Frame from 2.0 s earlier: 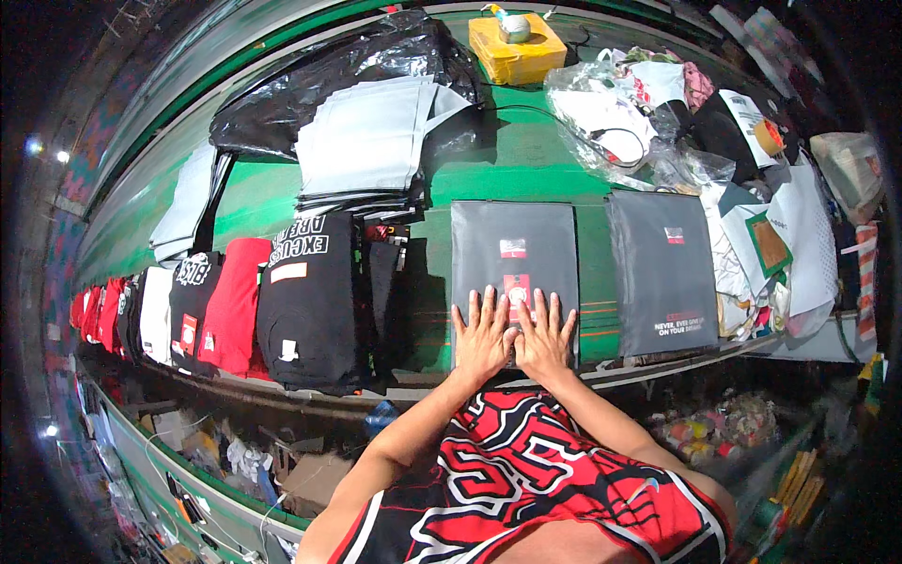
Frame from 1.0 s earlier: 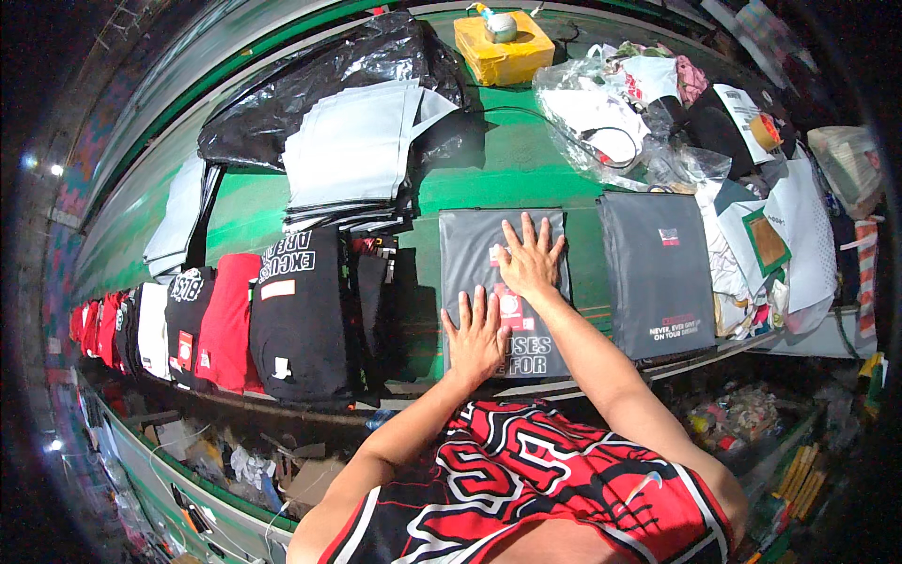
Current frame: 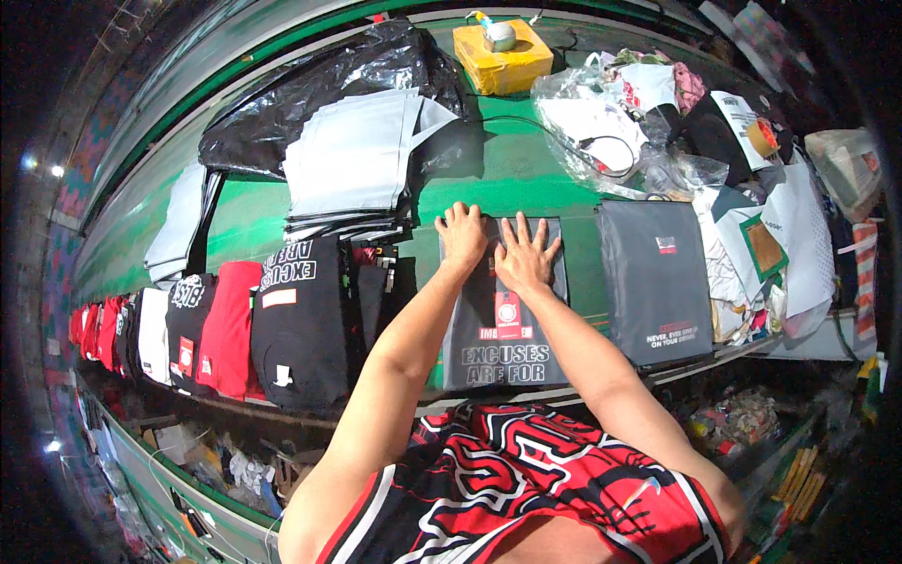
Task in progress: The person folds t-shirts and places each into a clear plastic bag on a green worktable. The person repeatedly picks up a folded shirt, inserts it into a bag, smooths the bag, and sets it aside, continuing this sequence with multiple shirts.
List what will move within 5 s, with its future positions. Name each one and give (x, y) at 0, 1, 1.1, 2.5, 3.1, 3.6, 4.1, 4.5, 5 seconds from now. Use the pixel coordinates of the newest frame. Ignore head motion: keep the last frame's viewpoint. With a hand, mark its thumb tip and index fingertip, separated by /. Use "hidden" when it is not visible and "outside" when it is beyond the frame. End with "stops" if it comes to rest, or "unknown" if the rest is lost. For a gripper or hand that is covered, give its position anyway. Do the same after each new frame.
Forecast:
bagged black t-shirt with red tag: (505, 300) (504, 305) (504, 305) (660, 285) stops
frosted plastic bag: (355, 155) (355, 155) (355, 155) (355, 155) (355, 155) (352, 154) (375, 178) (478, 255) (478, 281)
left hand: (481, 223)/(474, 210) (447, 294)/(430, 280) (447, 306)/(431, 294) (631, 318)/(631, 285) (431, 334)/(421, 319) (418, 367)/(415, 350) (440, 328)/(439, 316) (447, 327)/(455, 328) (418, 361)/(410, 346)
right hand: (501, 247)/(508, 219) (498, 256)/(511, 228) (498, 257)/(511, 230) (667, 324)/(674, 311) (465, 258)/(464, 253) (399, 206)/(397, 199) (471, 221)/(464, 214) (553, 330)/(547, 323) (540, 341)/(543, 338)

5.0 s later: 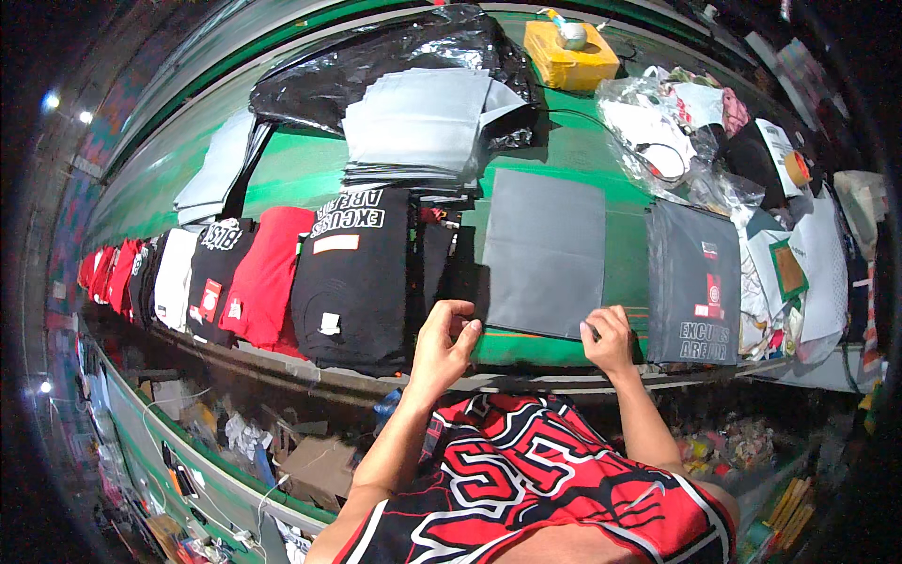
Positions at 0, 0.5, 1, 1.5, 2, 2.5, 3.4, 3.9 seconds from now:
black Excuses t-shirt: (354, 278) (354, 278) (353, 280) (356, 277) (556, 254) (569, 266) stops
frosted plastic bag: (544, 254) (526, 239) stops
left hand: (476, 325)/(469, 310) (461, 341)/(455, 324) (473, 341)/(471, 325) (486, 343)/(487, 330) (492, 357)/(485, 356) (513, 346)/(511, 339) (510, 338)/(516, 295) (519, 303)/(510, 271)
right hand: (586, 324)/(590, 322) (415, 201)/(427, 187) (376, 199)/(392, 170) (384, 287)/(375, 258) (592, 258)/(582, 230) (599, 295)/(602, 276) (599, 299)/(603, 280) (595, 310)/(599, 289)

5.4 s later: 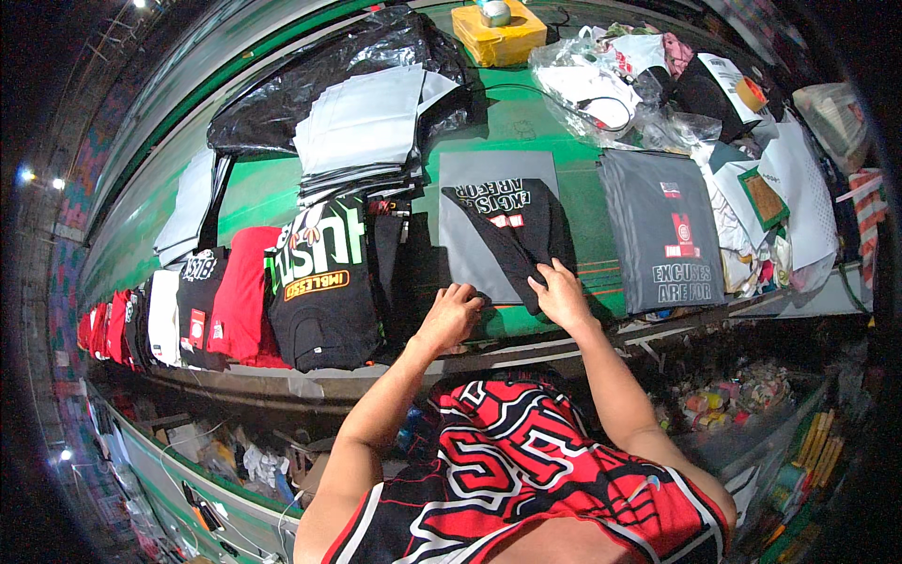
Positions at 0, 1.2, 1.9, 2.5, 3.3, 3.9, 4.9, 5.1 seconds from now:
black Excuses t-shirt: (517, 237) (544, 307) (562, 277) (502, 229) (506, 199) (505, 232) stops
frosted plastic bag: (482, 240) (502, 202) (491, 208) (498, 217) (504, 190) (504, 228) stops
left hand: (472, 321)/(481, 305) (488, 298)/(497, 268) (507, 294)/(530, 252) (504, 332)/(533, 299) (445, 218)/(446, 200) (459, 285)/(453, 267) (500, 219)/(486, 195) (496, 252)/(482, 225)
right hand: (532, 280)/(538, 265) (635, 354)/(608, 330) (595, 330)/(584, 300) (548, 341)/(552, 334) (580, 193)/(585, 177) (566, 278)/(564, 268) (508, 199)/(510, 173) (508, 199)/(511, 174)

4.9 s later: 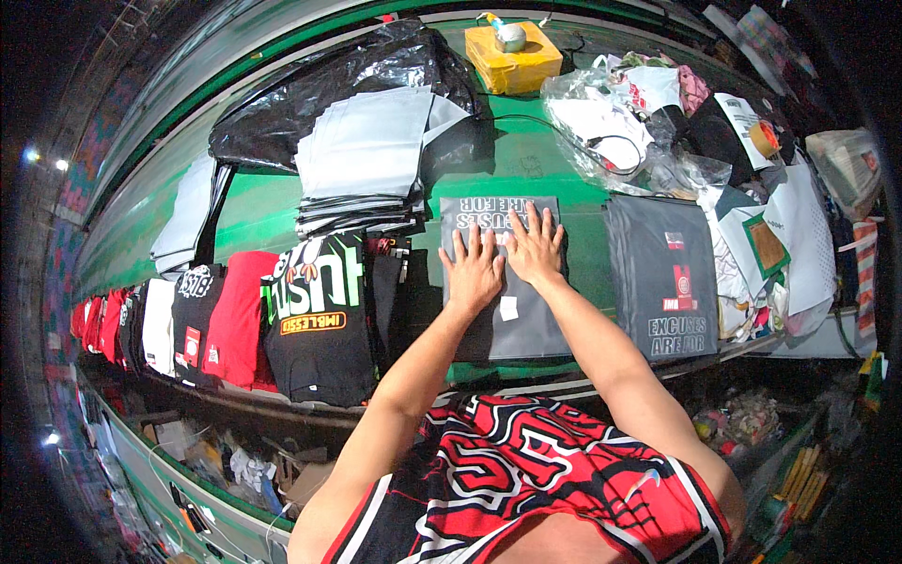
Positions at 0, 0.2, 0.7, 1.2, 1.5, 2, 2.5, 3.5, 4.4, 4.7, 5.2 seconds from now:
black Excuses t-shirt: (505, 276) (505, 277) (504, 275) (505, 275) (504, 274) (504, 272) (503, 272) (504, 271) (486, 307) (491, 245) (504, 283)
frosted plastic bag: (505, 278) (505, 278) (504, 276) (505, 277) (504, 277) (504, 275) (503, 273) (504, 273) (486, 302) (489, 241) (504, 280)
left hand: (500, 259)/(488, 232) (494, 293)/(482, 264) (479, 299)/(467, 274) (476, 354)/(473, 331) (557, 366)/(564, 347) (531, 363)/(531, 354) (443, 356)/(443, 345) (436, 365)/(444, 350) (460, 332)/(465, 283) (347, 279)/(332, 257) (489, 341)/(477, 312)
right hand: (510, 237)/(514, 211) (510, 238)/(514, 211) (521, 312)/(524, 284) (571, 346)/(573, 329) (568, 340)/(568, 326) (568, 340)/(567, 329) (572, 332)/(572, 324) (514, 357)/(515, 351) (505, 278)/(489, 265) (547, 229)/(557, 219) (537, 339)/(542, 311)

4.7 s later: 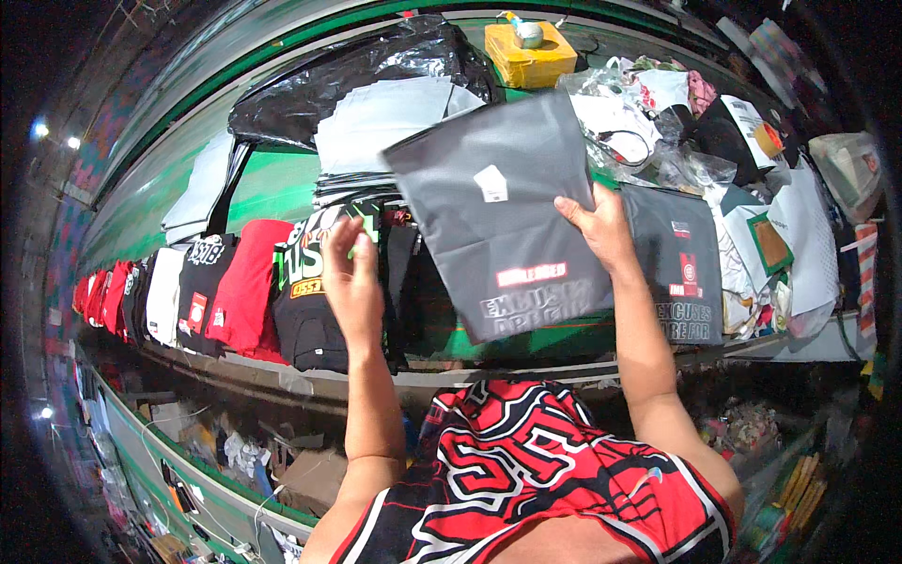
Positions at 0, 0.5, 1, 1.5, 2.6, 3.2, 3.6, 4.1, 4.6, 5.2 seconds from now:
black Excuses t-shirt: (505, 219) (514, 264) (513, 264) (512, 269) (512, 275) (512, 270) (511, 266) (531, 252) (663, 270) (671, 262)
frosted plastic bag: (503, 214) (514, 261) (513, 261) (512, 266) (512, 272) (512, 267) (511, 264) (531, 250) (663, 267) (671, 259)
left hand: (365, 236)/(352, 216) (497, 320)/(487, 290) (508, 312)/(502, 284) (509, 307)/(501, 278) (486, 196)/(484, 192) (459, 193)/(461, 184) (467, 279)/(446, 254) (543, 302)/(537, 240) (649, 302)/(651, 269) (586, 291)/(578, 254)
right hand: (559, 204)/(569, 197) (544, 321)/(550, 292) (513, 278)/(522, 248) (514, 221)/(528, 198) (514, 225)/(527, 202) (513, 221)/(527, 198) (531, 243)/(548, 212) (567, 311)/(587, 290) (713, 309)/(719, 294) (599, 257)/(600, 242)

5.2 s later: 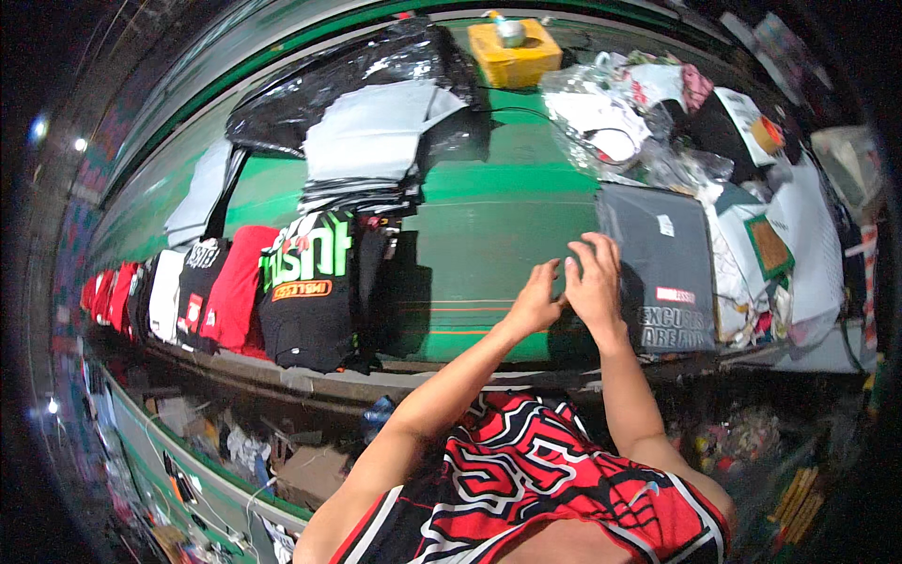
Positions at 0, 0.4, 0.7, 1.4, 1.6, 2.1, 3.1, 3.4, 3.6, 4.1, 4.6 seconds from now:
frosted plastic bag: (366, 134) (366, 134) (366, 136) (425, 201) (455, 226) (492, 239) (466, 239) stops
black t-shirt with green Hustle print: (309, 289) (309, 289) (309, 289) (309, 289) (309, 289) (309, 289) (309, 289) (309, 289) (309, 290) (301, 294) (393, 310)
left hand: (564, 295)/(557, 257) (444, 297)/(432, 277) (431, 305)/(424, 289) (422, 263)/(425, 256) (445, 267)/(444, 279) (457, 305)/(454, 309) (414, 351)/(421, 341) (416, 357)/(425, 348) (421, 358)/(429, 349) (433, 342)/(435, 320) (343, 311)/(395, 295)
right hand: (573, 261)/(575, 246) (437, 199)/(436, 192) (417, 182)/(412, 178) (534, 252)/(523, 240) (554, 292)/(543, 279) (559, 324)/(555, 319) (362, 215)/(366, 204) (350, 210)/(351, 205) (343, 227)/(352, 195) (318, 312)/(306, 250) (408, 336)/(413, 260)

